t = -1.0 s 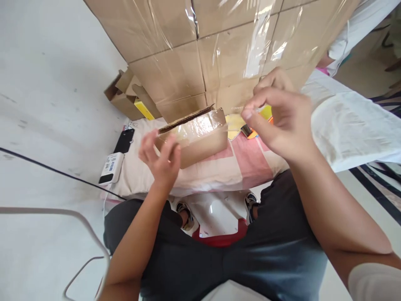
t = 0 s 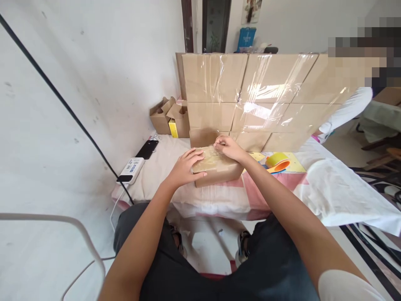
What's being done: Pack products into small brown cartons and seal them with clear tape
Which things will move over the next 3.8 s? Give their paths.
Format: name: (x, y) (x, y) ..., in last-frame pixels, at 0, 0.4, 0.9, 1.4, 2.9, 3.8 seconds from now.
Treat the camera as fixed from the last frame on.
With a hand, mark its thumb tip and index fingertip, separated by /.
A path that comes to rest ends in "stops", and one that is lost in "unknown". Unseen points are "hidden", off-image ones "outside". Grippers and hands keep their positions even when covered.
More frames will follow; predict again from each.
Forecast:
strip of clear tape: (212, 154) (215, 152) (220, 151) (216, 157) stops
right hand: (214, 146)/(217, 149) (216, 143)/(219, 146) (221, 140)/(226, 135) (216, 157)/(218, 142) (220, 166)/(217, 150) (222, 163)/(224, 144)

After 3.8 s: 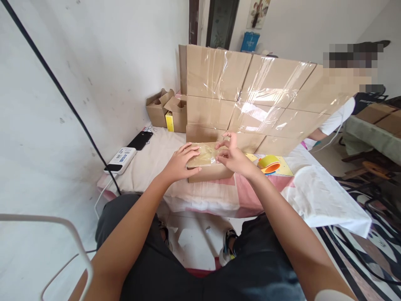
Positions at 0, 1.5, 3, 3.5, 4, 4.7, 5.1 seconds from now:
small taped brown carton: (209, 162) (209, 161) (213, 160) (214, 161) (218, 161) (209, 162) (205, 161)
left hand: (200, 169)/(202, 155) (200, 169)/(202, 156) (208, 168)/(213, 160) (209, 169)/(216, 162) (211, 169)/(217, 163) (209, 167)/(212, 155) (200, 169)/(208, 158)
right hand: (217, 158)/(220, 140) (211, 162)/(220, 141) (216, 145)/(217, 142) (213, 143)/(214, 145) (221, 141)/(227, 141) (292, 169)/(287, 168) (265, 153)/(260, 154)

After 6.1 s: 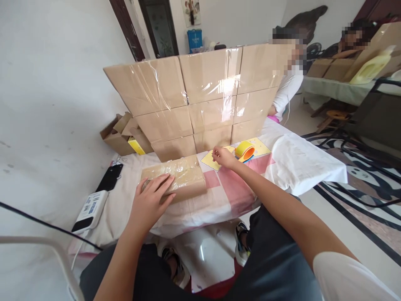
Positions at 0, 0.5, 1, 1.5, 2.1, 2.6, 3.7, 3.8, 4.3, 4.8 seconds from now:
small white sticker: (213, 156) (208, 170) (210, 166) (207, 168) (205, 170) (205, 170) (201, 172) (200, 172) (200, 171) hidden
right hand: (213, 156)/(213, 157) (208, 172)/(208, 173) (210, 166)/(212, 167) (208, 170)/(208, 169) (207, 173)/(205, 172) (207, 171)/(205, 171) (204, 177)/(198, 168) (204, 176)/(200, 168) (202, 173)/(197, 173) (202, 175)/(198, 180)

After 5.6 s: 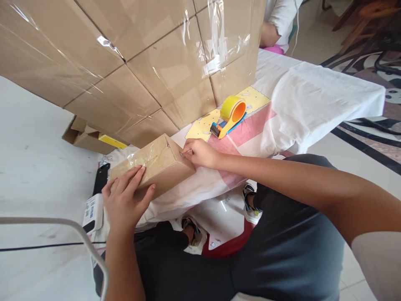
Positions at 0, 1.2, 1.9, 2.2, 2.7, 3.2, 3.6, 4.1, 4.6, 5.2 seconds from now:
small taped brown carton: (152, 167) (154, 166) (148, 173) (147, 174) (144, 173) (142, 172) (139, 174) (137, 174) (138, 174) (171, 159)
small white sticker: hidden (181, 153) (178, 170) (176, 180) (171, 183) (170, 180) (166, 184) (164, 184) (163, 187) (213, 173)
left hand: (152, 184)/(146, 167) (158, 179)/(149, 166) (175, 180)/(142, 179) (174, 182)/(147, 182) (174, 183)/(148, 183) (173, 183)/(148, 182) (170, 183)/(146, 183) (172, 184)/(136, 186) (155, 196)/(132, 183) (169, 197)/(136, 185)
right hand: (185, 154)/(180, 157) (179, 153)/(180, 152) (177, 175)/(178, 166) (175, 176)/(178, 168) (174, 179)/(179, 168) (171, 179)/(177, 166) (172, 179)/(177, 166) (175, 182)/(175, 163) (173, 201)/(173, 157) (207, 192)/(222, 140)

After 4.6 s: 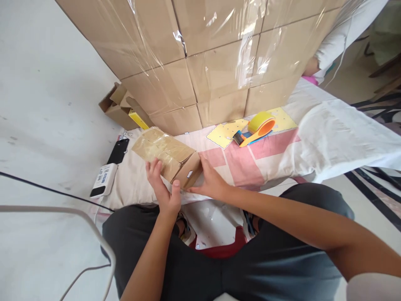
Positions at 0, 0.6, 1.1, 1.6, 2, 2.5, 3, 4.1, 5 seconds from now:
small taped brown carton: (168, 156) (206, 151) (356, 106) (317, 82) (309, 84) stops
small brown carton with open flaps: (114, 105) (114, 105) (114, 105) (114, 105) (114, 105) (114, 105) (114, 105) (112, 103) (113, 118)
yellow snack box: (138, 120) (138, 120) (138, 120) (138, 120) (138, 120) (138, 120) (138, 120) (135, 117) (89, 120)
small white sticker: (190, 174) (242, 176) (374, 124) (318, 91) stops
left hand: (177, 180)/(160, 162) (187, 185)/(165, 166) (205, 189)/(208, 171) (204, 189)/(208, 171) (206, 188)/(210, 169) (189, 184)/(193, 180) (144, 178)/(152, 185) (112, 108)/(111, 113) unknown
right hand: (186, 190)/(196, 151) (223, 191)/(251, 149) (333, 134)/outside (299, 111)/(332, 93) (300, 112)/(298, 121) (186, 113)/(194, 124) (139, 127)/(144, 134) (140, 132)/(140, 119) (100, 132)/(90, 124)

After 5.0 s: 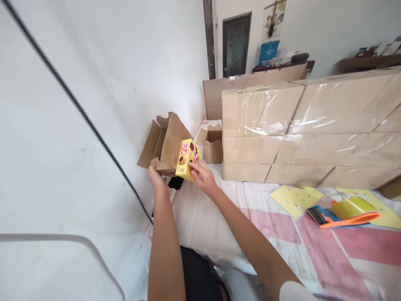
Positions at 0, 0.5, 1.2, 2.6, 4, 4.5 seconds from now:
small brown carton with open flaps: (203, 161) (217, 186) (243, 191) (262, 251) hidden hidden
yellow snack box: (189, 160) (227, 240) (285, 259) (267, 264) (254, 239) (250, 231)
right hand: (194, 171)/(188, 163) (233, 248)/(228, 228) (311, 287)/(293, 247) (292, 273)/(262, 243) (270, 241)/(250, 223) (263, 236)/(245, 218)

